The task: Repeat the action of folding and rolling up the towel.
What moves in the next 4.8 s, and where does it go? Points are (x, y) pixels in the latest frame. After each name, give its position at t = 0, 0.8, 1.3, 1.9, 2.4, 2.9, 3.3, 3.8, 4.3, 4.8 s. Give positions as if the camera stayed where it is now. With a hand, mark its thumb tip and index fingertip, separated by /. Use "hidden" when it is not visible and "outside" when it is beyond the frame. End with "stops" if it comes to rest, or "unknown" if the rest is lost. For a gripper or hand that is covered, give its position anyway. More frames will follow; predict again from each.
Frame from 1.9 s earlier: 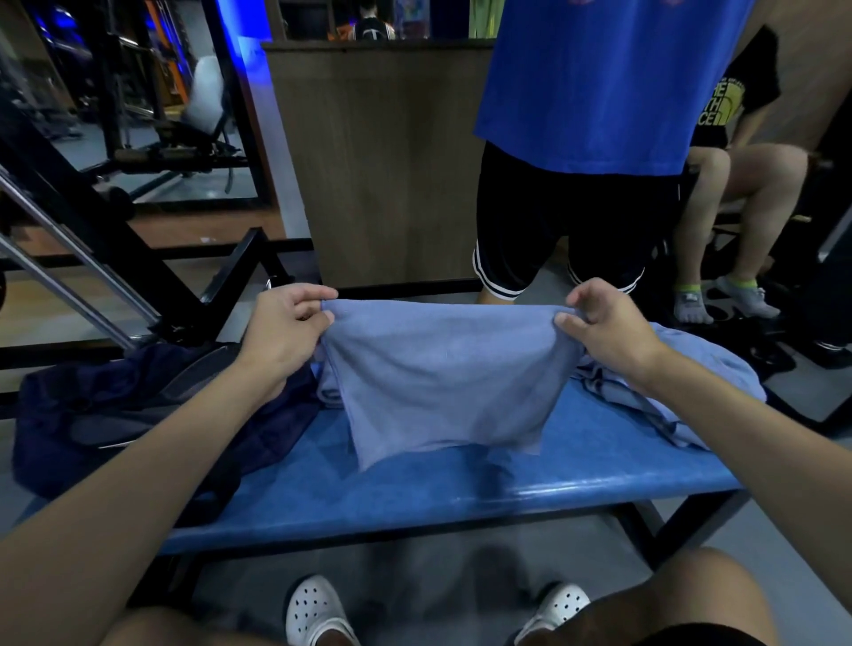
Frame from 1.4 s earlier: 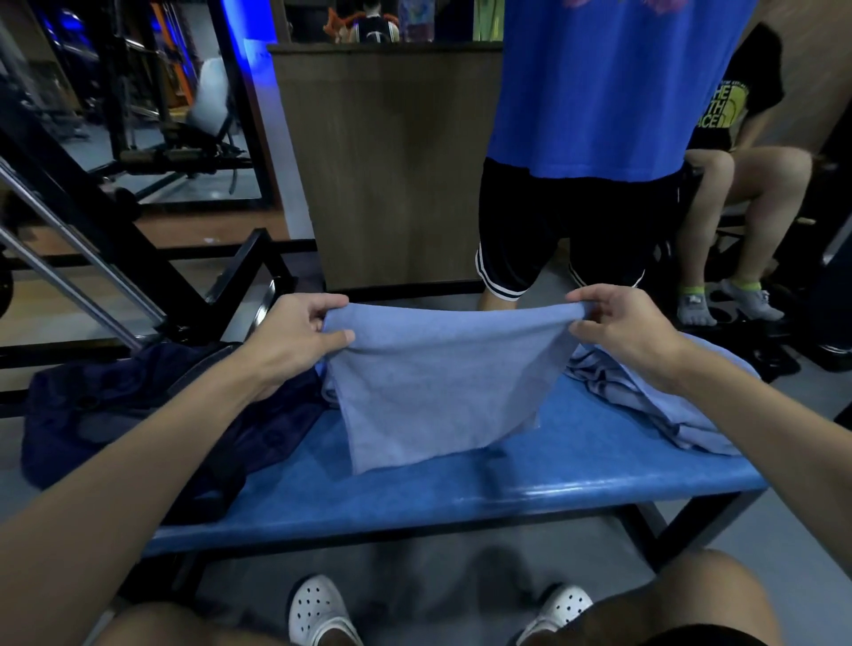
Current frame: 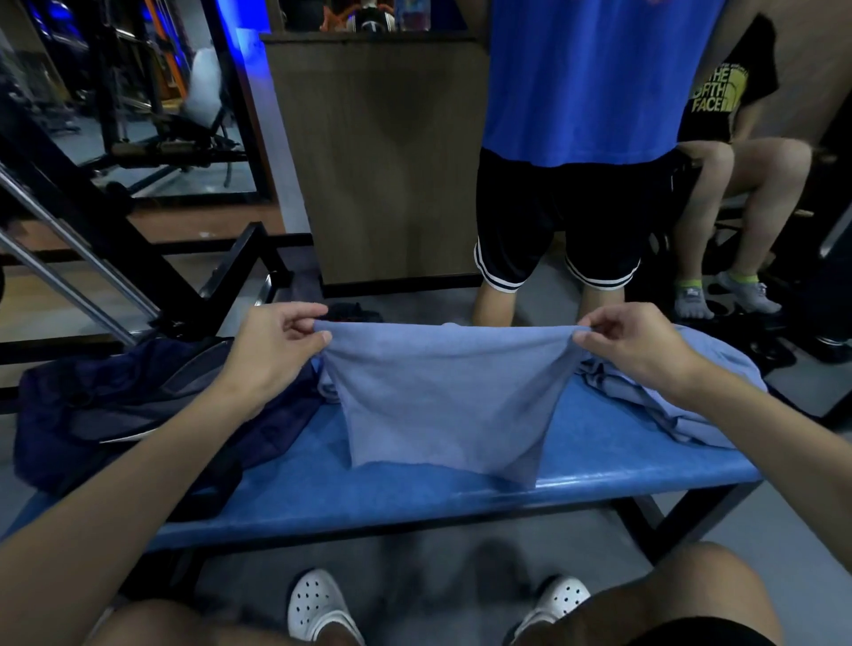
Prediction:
light blue towel with logo: (449, 397) (453, 346) (446, 448) (445, 461) (446, 469) stops
rolled light blue towel: hidden hidden (458, 355) (458, 355) (458, 355) (458, 355) (458, 355) (451, 350) (441, 349) (451, 345)
left hand: (326, 333)/(329, 312) (328, 283)/(334, 286) (342, 473)/(349, 489) (385, 454)/(390, 448) (378, 432)/(367, 407) (378, 426)/(372, 426) (380, 432)/(375, 402) (398, 440)/(394, 429) (399, 436)/(398, 417) (398, 435)/(399, 417)
right hand: (577, 335)/(578, 338) (597, 285)/(598, 292) (562, 472)/(566, 477) (506, 445)/(504, 431) (508, 428)/(515, 406) (518, 422)/(515, 423) (510, 424)/(512, 404) (454, 364)/(466, 348) (442, 376)/(449, 356) (490, 389)/(501, 374)

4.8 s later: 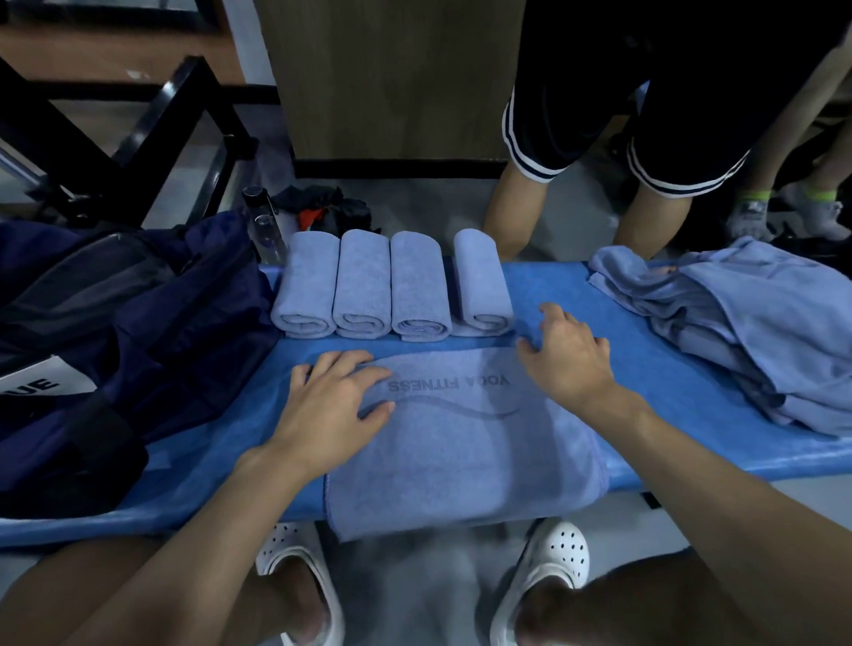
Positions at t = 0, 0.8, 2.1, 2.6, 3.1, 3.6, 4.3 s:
light blue towel with logo: (461, 442) (462, 443) (468, 434) (503, 445) (533, 431) (575, 414) (550, 422)
left hand: (391, 399)/(392, 366) (365, 379)/(346, 373) (338, 340)/(305, 379) (302, 286)/(325, 302) (286, 264)/(293, 255) (240, 222)/(249, 223) (248, 251)/(276, 238)
right hand: (527, 336)/(542, 312) (555, 377)/(577, 390) (607, 349)/(612, 364) (721, 335)/(717, 359) (782, 295)/(792, 325) outside/(844, 296) (838, 282)/outside

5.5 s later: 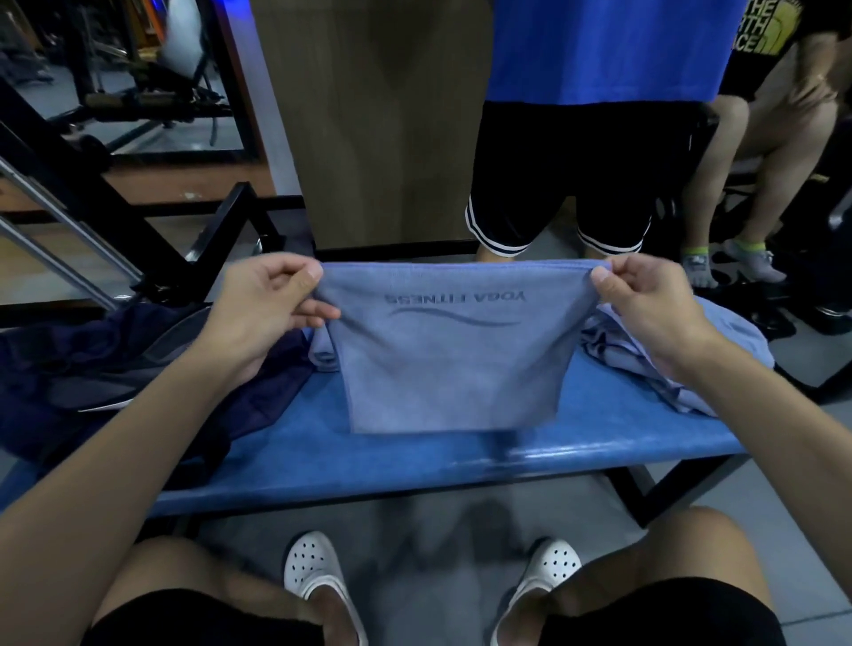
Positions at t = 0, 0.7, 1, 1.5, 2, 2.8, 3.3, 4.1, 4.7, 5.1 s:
light blue towel with logo: (455, 346) (456, 443) (454, 431) (450, 428) (449, 426) (450, 428) (450, 428) (441, 446) (429, 442) (429, 439)
left hand: (316, 267)/(323, 272) (341, 465)/(341, 473) (349, 400)/(355, 404) (363, 388)/(364, 397) (365, 382)/(360, 386) (434, 424)/(429, 392) (412, 421)/(407, 390) (427, 441)/(418, 421) (388, 400)/(370, 397) (392, 397)/(382, 389)
right hand: (593, 270)/(592, 283) (581, 452)/(587, 463) (552, 393)/(555, 403) (526, 378)/(534, 389) (521, 374)/(533, 370) (473, 413)/(479, 391) (490, 411)/(496, 393) (466, 424)/(470, 411) (454, 392)/(467, 374) (447, 394)/(456, 394)

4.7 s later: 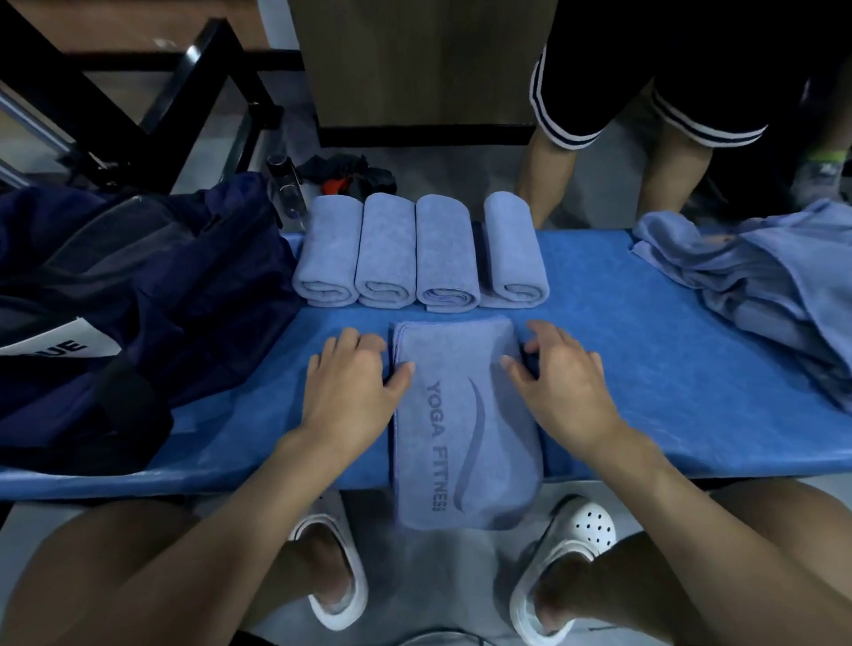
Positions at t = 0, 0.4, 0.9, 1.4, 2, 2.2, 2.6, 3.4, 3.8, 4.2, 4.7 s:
light blue towel with logo: (465, 422) (465, 418) (466, 416) (465, 423) (463, 437) (464, 438) (464, 437) (466, 411) (465, 419) (464, 426) (466, 376)
left hand: (409, 360)/(382, 350) (415, 356)/(400, 343) (404, 345)/(397, 347) (409, 360)/(419, 346) (404, 396)/(409, 392) (405, 400)/(407, 392) (430, 395)/(409, 386) (426, 360)/(425, 314) (447, 397)/(429, 366) (437, 391)/(426, 349) (432, 373)/(438, 330)
right hand: (508, 356)/(527, 329) (495, 356)/(509, 357) (510, 344)/(519, 340) (509, 362)/(522, 348) (522, 398)/(511, 392) (515, 398)/(508, 395) (504, 398)/(507, 358) (503, 363)/(511, 340) (506, 368)/(512, 367) (500, 394)/(504, 346) (510, 371)/(508, 332)

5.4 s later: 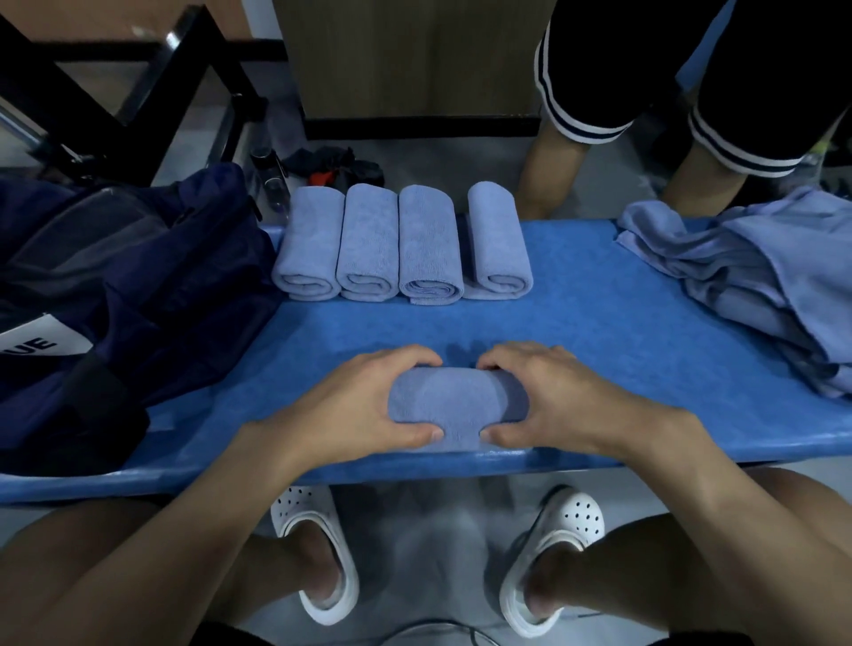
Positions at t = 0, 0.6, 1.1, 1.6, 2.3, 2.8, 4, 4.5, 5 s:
light blue towel with logo: (457, 406) (588, 354) (573, 266) (548, 249) (547, 243) (553, 232) stops
light blue towel with logo: (684, 248) (684, 248) (684, 248) (684, 248) (684, 248) (690, 253) (604, 335) (535, 366) (558, 355)
left hand: (444, 431)/(446, 364) (495, 256)/(503, 230) (483, 260)/(482, 225) (495, 267)/(493, 228) (505, 249)/(497, 224) (721, 220)/(710, 218) (577, 310)/(562, 319) (457, 405)/(454, 400) (454, 361)/(445, 380)
right hand: (479, 433)/(472, 373) (585, 368)/(604, 330) (560, 263)/(589, 272) (547, 247)/(577, 233) (549, 235)/(570, 237) (835, 272)/outside (631, 372)/(635, 375) (648, 400)/(658, 369) (729, 378)/(737, 388)

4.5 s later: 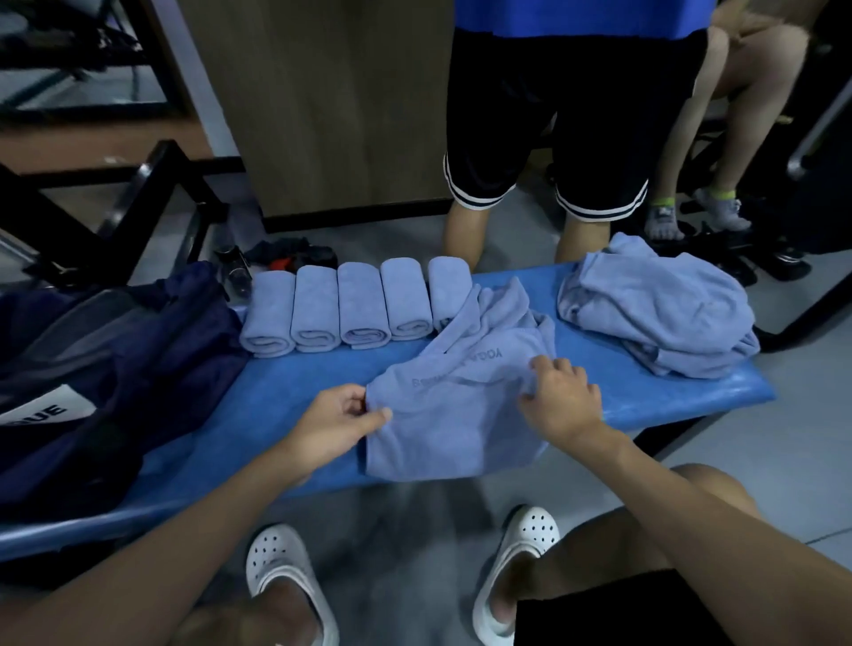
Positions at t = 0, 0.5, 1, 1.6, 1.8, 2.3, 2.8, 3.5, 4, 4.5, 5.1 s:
light blue towel with logo: (462, 389) (475, 377) (474, 390) (466, 381) (459, 384) (451, 392) (458, 363) (406, 383) (420, 416) (415, 417) (378, 332)
left hand: (386, 413)/(384, 411) (374, 376)/(372, 392) (378, 454)/(377, 433) (352, 353)/(349, 370) (347, 357)/(342, 371) (330, 416)/(335, 403) (302, 314)/(304, 318) (260, 289)/(266, 300) (333, 415)/(303, 405) (317, 396)/(315, 398) (201, 234)/(199, 209)
right hand: (527, 392)/(534, 370) (567, 364)/(572, 370) (547, 441)/(561, 434) (553, 418)/(551, 420) (530, 456)/(533, 441) (511, 457)/(522, 450) (607, 327)/(618, 340) (511, 281)/(515, 295) (510, 329)/(515, 343) (512, 371)/(515, 377) (528, 255)/(515, 234)

